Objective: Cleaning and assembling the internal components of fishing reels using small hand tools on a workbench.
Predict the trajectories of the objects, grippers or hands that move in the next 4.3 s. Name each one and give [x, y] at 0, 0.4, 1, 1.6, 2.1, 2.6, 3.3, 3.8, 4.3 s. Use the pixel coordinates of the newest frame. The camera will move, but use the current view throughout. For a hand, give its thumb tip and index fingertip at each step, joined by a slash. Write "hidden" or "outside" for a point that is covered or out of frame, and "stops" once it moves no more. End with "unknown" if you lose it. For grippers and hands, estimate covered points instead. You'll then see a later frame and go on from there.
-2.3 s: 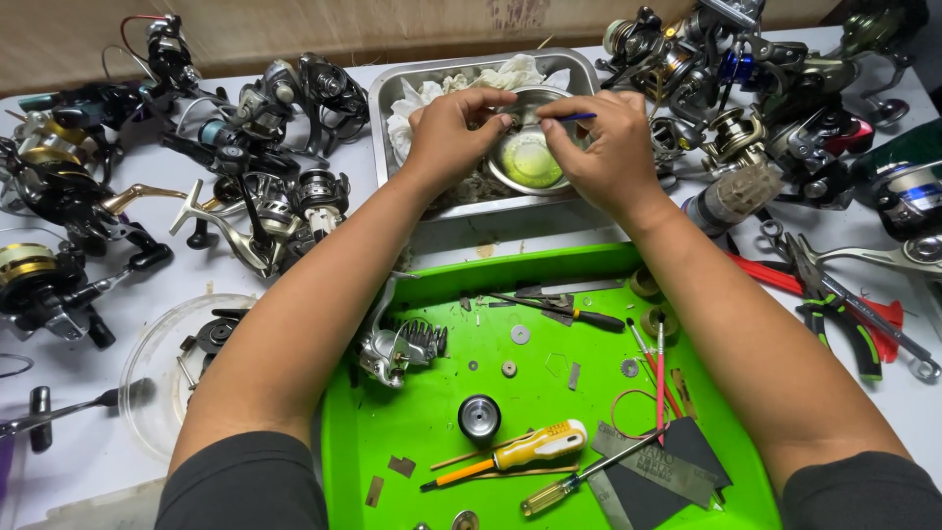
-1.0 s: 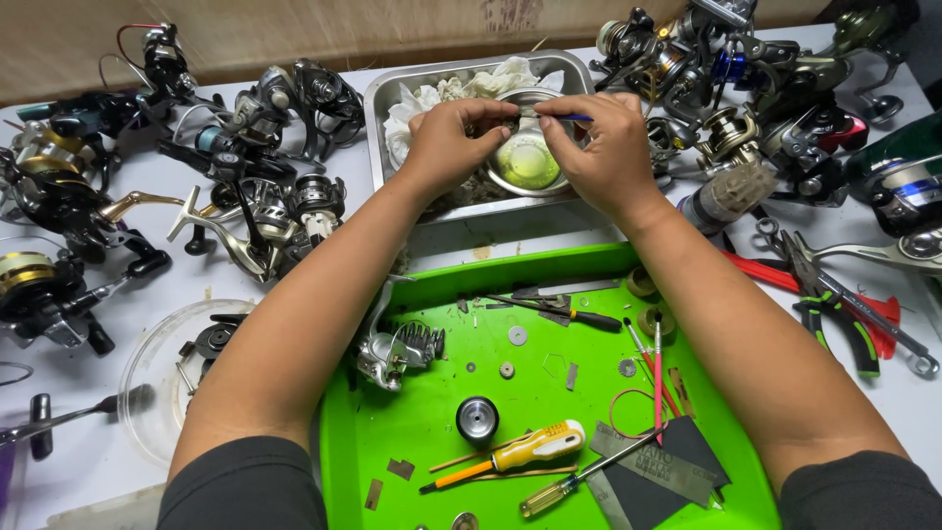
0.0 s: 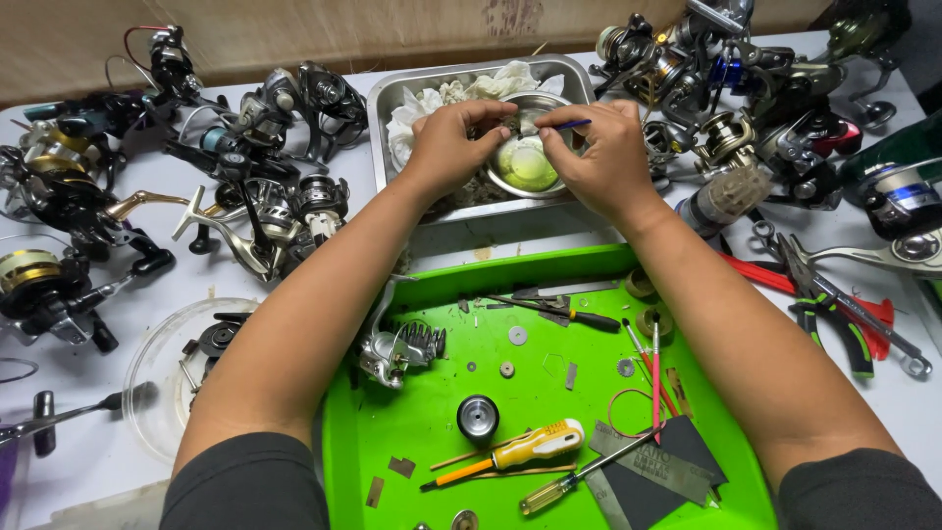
right hand: [542, 131]/[535, 130] [542, 122]/[538, 115] [532, 136]/[529, 131] [539, 121]/[535, 116] [535, 130]/[530, 126] [558, 114]/[554, 115] [547, 121]/[543, 117] stops

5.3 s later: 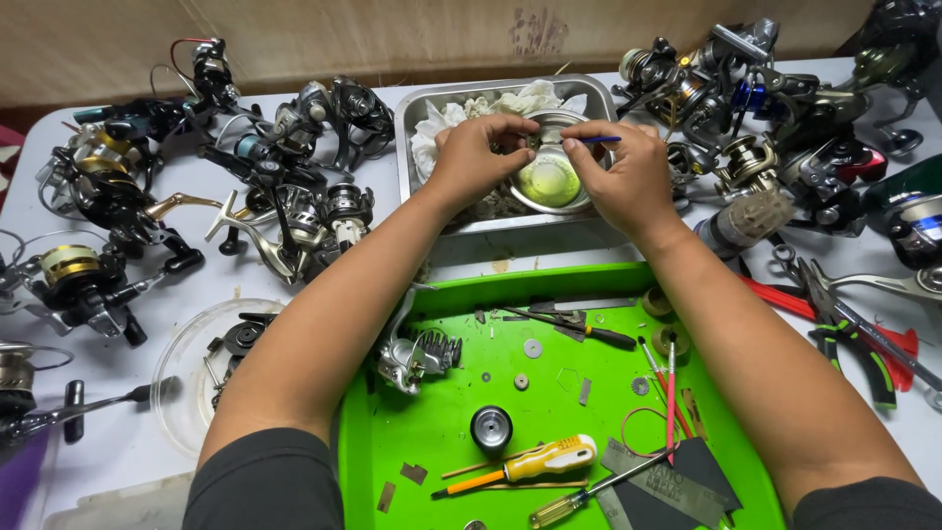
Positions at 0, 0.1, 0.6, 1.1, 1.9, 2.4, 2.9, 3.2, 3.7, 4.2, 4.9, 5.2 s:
small blue-handled brush: [584, 140] [585, 139] [579, 144] [577, 143] [603, 133] [582, 146] [579, 150] [579, 148] [581, 145] [591, 135] [580, 160] [575, 166]
right hand: [565, 141]/[562, 139] [567, 140]/[564, 138] [563, 147]/[558, 146] [564, 146]/[559, 142] [591, 132]/[583, 131] [568, 148]/[561, 148] [563, 150]/[556, 149] [566, 148]/[561, 150] [566, 144]/[560, 146] [576, 135]/[570, 139] [571, 162]/[568, 165] [571, 164]/[568, 166]

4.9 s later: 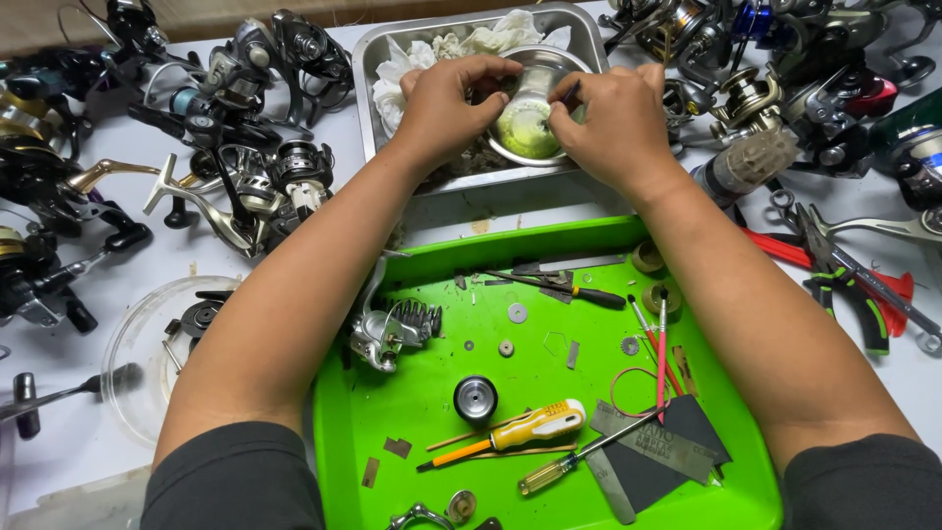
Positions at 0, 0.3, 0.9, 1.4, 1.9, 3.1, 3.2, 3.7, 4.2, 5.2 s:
small blue-handled brush: [564, 103] [558, 111] [557, 112] [563, 99] [577, 91] [562, 87] [552, 90] [548, 94] [551, 88] [556, 94]
right hand: [553, 106]/[551, 109] [554, 109]/[550, 111] [552, 109]/[545, 110] [560, 97]/[554, 102] [573, 93]/[567, 93] [539, 87]/[536, 79] [529, 93]/[528, 87] [527, 94]/[524, 87] [532, 90]/[529, 83] [542, 96]/[537, 94]

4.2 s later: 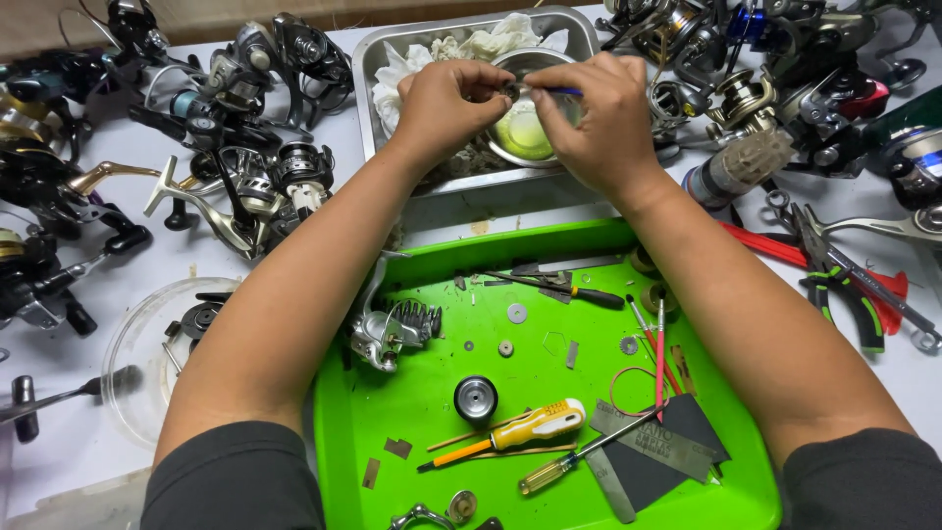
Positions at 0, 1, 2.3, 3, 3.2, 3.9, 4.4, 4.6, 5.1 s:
small blue-handled brush: [549, 90] [554, 96] [565, 81] [560, 83] [574, 81] [572, 95] [558, 104] [561, 102] [577, 72]
right hand: [530, 92]/[527, 85] [540, 98]/[535, 96] [549, 80]/[540, 80] [544, 85]/[535, 79] [566, 84]/[559, 72] [564, 105]/[558, 102] [544, 110]/[541, 109] [547, 107]/[543, 107] [556, 72]/[554, 68]

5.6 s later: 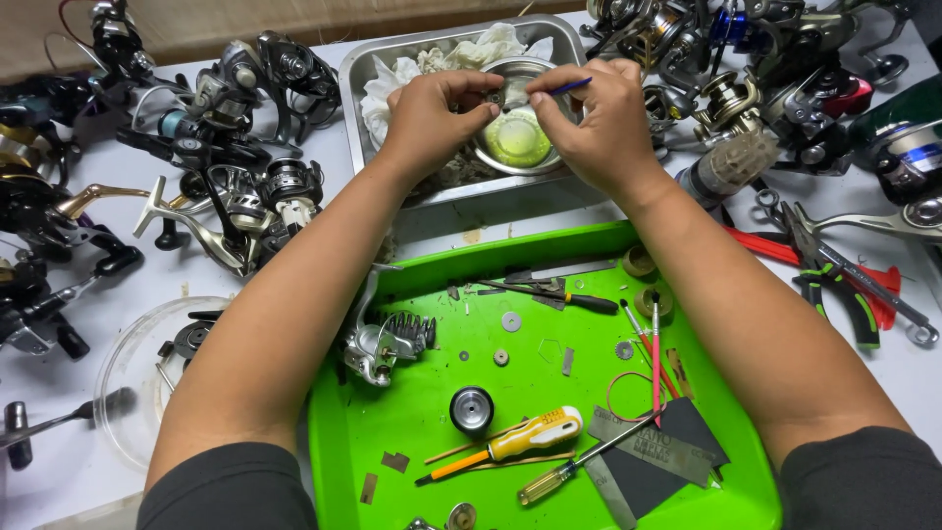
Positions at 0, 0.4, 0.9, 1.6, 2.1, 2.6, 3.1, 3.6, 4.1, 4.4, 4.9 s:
small blue-handled brush: [552, 93] [550, 91] [564, 76] [554, 85] [540, 98] [540, 104] [542, 94] [540, 96] [542, 103] [532, 104] [525, 111]
right hand: [533, 95]/[529, 95] [526, 97]/[522, 92] [546, 77]/[540, 75] [538, 86]/[532, 80] [519, 105]/[514, 93] [521, 108]/[514, 103] [528, 97]/[520, 93] [519, 103]/[512, 95] [529, 104]/[519, 99] [517, 105]/[517, 104] [511, 108]/[518, 109]

